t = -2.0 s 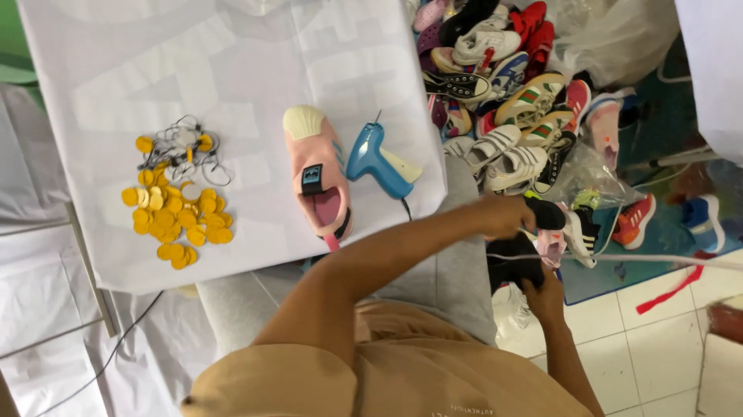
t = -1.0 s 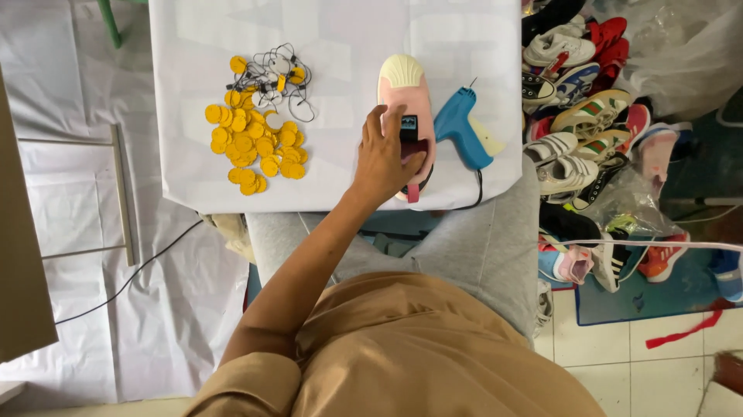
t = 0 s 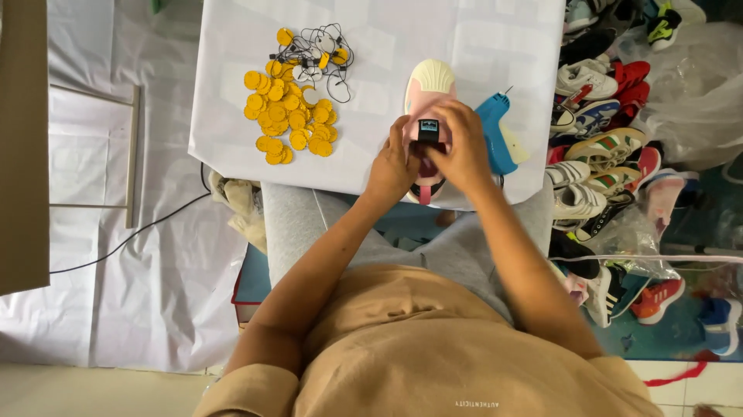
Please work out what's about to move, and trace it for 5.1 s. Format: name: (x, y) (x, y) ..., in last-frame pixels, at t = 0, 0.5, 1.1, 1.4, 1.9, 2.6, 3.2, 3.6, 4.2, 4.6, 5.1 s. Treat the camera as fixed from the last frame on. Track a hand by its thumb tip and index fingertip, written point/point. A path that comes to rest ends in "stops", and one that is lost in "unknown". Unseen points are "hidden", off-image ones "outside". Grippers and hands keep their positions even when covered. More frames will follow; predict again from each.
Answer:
pink sneaker with cream toe cap: (430, 127) (430, 128) (423, 129) (425, 124) (437, 117) stops
cream wad of stuffing paper: hidden hidden hidden hidden hidden hidden (227, 198) (227, 198) (236, 189) (238, 186) (174, 186)
left hand: (412, 158)/(409, 117) (417, 162)/(405, 121) (426, 179)/(424, 160) (441, 188)/(438, 172) (443, 182)/(443, 170) (418, 191)/(417, 159) (245, 229)/(252, 233) (251, 223)/(249, 216) (262, 201)/(252, 197) (263, 192)/(252, 195) (199, 206)/(190, 200)
right hand: (432, 145)/(436, 112) (450, 144)/(450, 115) (463, 149)/(462, 127) (468, 153)/(466, 152) (479, 147)/(470, 148) (476, 147)/(468, 146) (290, 229)/(277, 236) (263, 245)/(257, 245) (270, 232)/(263, 234) (275, 229)/(268, 231) (305, 234)/(297, 229)

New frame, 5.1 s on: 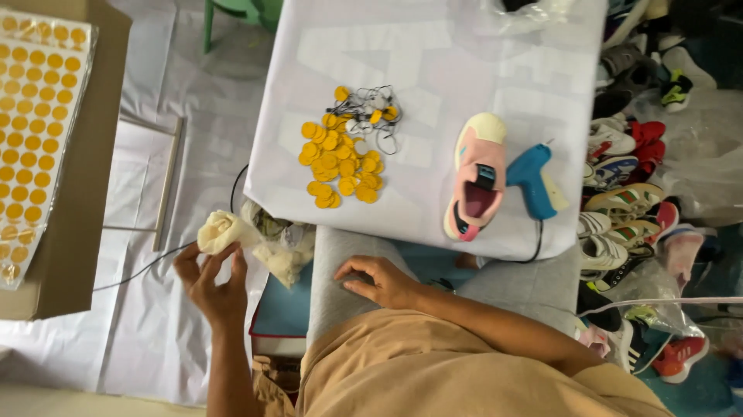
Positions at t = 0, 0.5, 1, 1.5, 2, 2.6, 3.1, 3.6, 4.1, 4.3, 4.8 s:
cream wad of stuffing paper: (223, 233) (516, 233) (542, 236) (514, 240) (473, 244) (478, 251) (468, 249) (484, 231) stops
left hand: (243, 252)/(237, 246) (494, 247)/(496, 268) (529, 251)/(524, 211) (498, 247)/(495, 236) (463, 247)/(459, 231) (472, 241)/(469, 230) (461, 238)/(462, 213) (474, 243)/(466, 212) (477, 242)/(470, 230) (480, 241)/(476, 238) (477, 240)/(469, 246)
right hand: (345, 283)/(337, 277) (496, 251)/(510, 224) (517, 247)/(532, 229) (518, 251)/(514, 238) (480, 261)/(480, 242) (504, 253)/(476, 258) (462, 266)/(475, 240) (476, 249)/(489, 227) (473, 251)/(485, 226) (477, 249)/(487, 223) (484, 249)/(485, 226)

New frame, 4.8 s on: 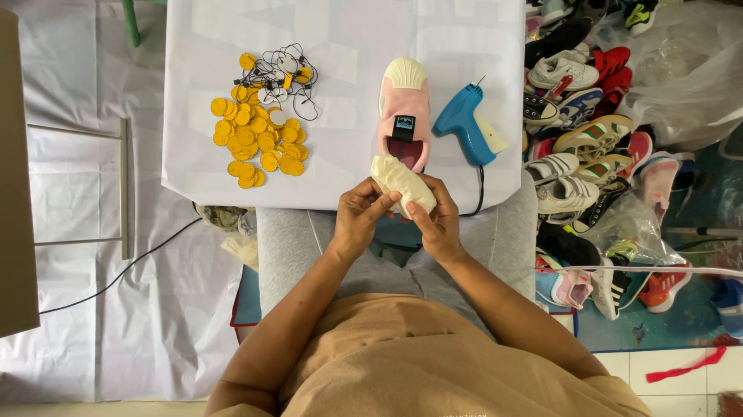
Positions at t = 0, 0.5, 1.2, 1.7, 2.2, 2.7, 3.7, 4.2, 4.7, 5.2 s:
cream wad of stuffing paper: (402, 184) (403, 184) (396, 188) (394, 186) (394, 186) (394, 185) (401, 190) (407, 183) (420, 177) (401, 167)
left hand: (401, 193)/(395, 201) (400, 191)/(401, 195) (401, 199)/(396, 197) (400, 197)/(394, 200) (399, 194)/(390, 192) (397, 194)/(389, 193) (404, 202)/(399, 193) (394, 196)/(395, 189) (396, 169)/(394, 148) (386, 179)/(390, 144)
right hand: (410, 203)/(411, 178) (407, 204)/(421, 174) (401, 202)/(412, 177) (400, 200)/(411, 177) (399, 201)/(415, 178) (401, 200)/(415, 177) (409, 205)/(424, 177) (417, 199)/(433, 175) (425, 189)/(414, 174) (399, 179)/(378, 155)

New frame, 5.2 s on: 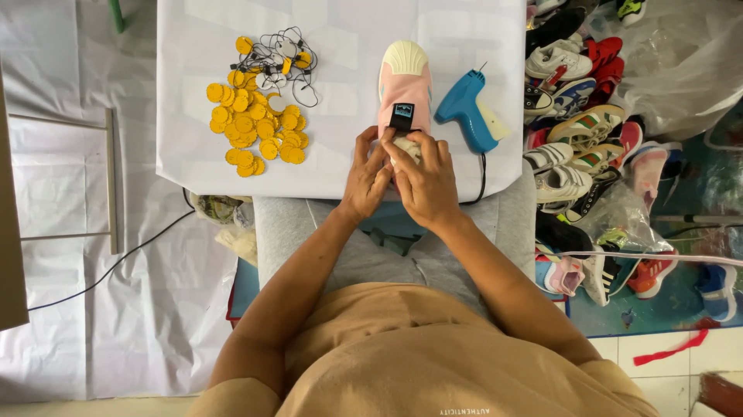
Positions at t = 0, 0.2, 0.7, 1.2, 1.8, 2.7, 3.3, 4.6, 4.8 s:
left hand: (389, 165)/(394, 129) (389, 166)/(393, 130) (385, 163)/(390, 129) (385, 161)/(391, 128) (393, 163)/(389, 144) (397, 172)/(397, 153) (397, 172)/(401, 146) (413, 132)/(418, 91) (407, 133)/(414, 100)
right hand: (404, 165)/(384, 140) (393, 158)/(393, 138) (403, 168)/(400, 147) (404, 167)/(406, 155) (414, 167)/(419, 150) (421, 159)/(426, 145) (417, 157)/(423, 147) (426, 127)/(422, 96) (413, 141)/(402, 86)

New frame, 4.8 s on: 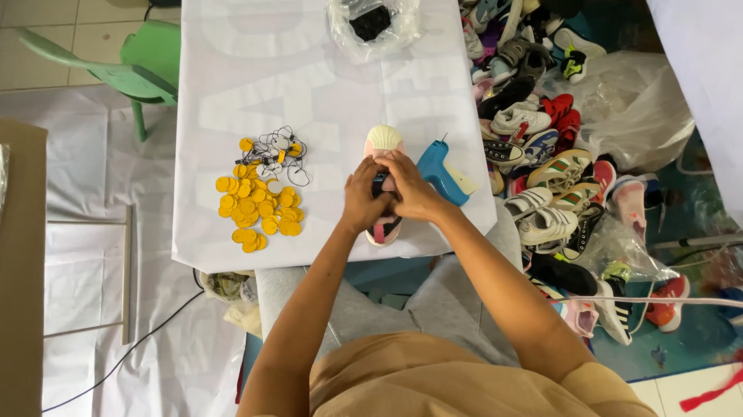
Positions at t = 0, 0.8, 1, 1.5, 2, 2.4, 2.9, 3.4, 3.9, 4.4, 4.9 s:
pink sneaker with cream toe cap: (383, 184) (380, 186) (378, 188) (379, 184) (385, 183) (383, 183) (383, 181) (382, 196) (360, 198) (381, 201) (383, 201)
cream wad of stuffing paper: hidden hidden hidden (382, 211) (386, 205) (385, 198) (383, 195) hidden hidden hidden hidden
left hand: (387, 198)/(389, 170) (376, 205)/(382, 178) (370, 204)/(380, 179) (370, 205)/(355, 180) (381, 212)/(365, 191) (377, 210)/(370, 183) (376, 212)/(367, 183) (359, 203)/(355, 179) (345, 188)/(348, 174) (369, 197)/(359, 177) (362, 206)/(343, 188)
right hand: (393, 203)/(377, 161) (394, 189)/(368, 170) (395, 191)/(371, 173) (400, 193)/(391, 173) (402, 195)/(394, 202) (394, 196)/(389, 187) (391, 201)/(391, 193) (403, 198)/(399, 193) (374, 221)/(376, 198) (371, 228)/(385, 214) (389, 220)/(396, 205)

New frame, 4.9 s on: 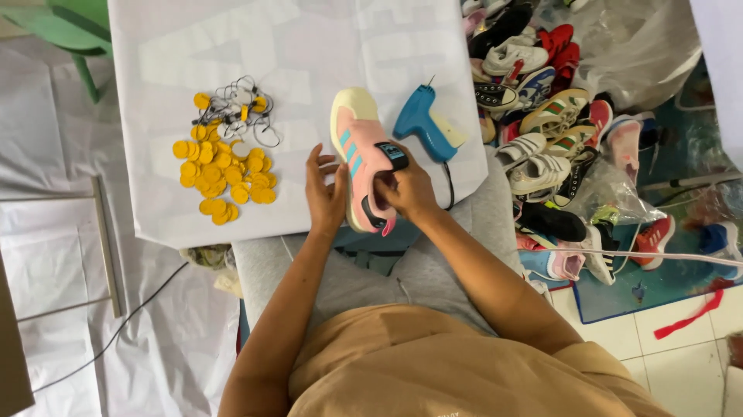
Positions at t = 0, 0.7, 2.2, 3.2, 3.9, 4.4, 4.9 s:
pink sneaker with cream toe cap: (365, 160) (349, 160) stops
left hand: (341, 167)/(319, 147) (355, 184)/(349, 148) (368, 174)/(365, 166) (364, 181)/(365, 175) (366, 189)/(364, 172) (366, 188)/(365, 170) (361, 184)/(366, 169)
right hand: (372, 181)/(379, 163) (366, 192)/(360, 175) (383, 178)/(373, 160) (384, 178)/(373, 164) stops

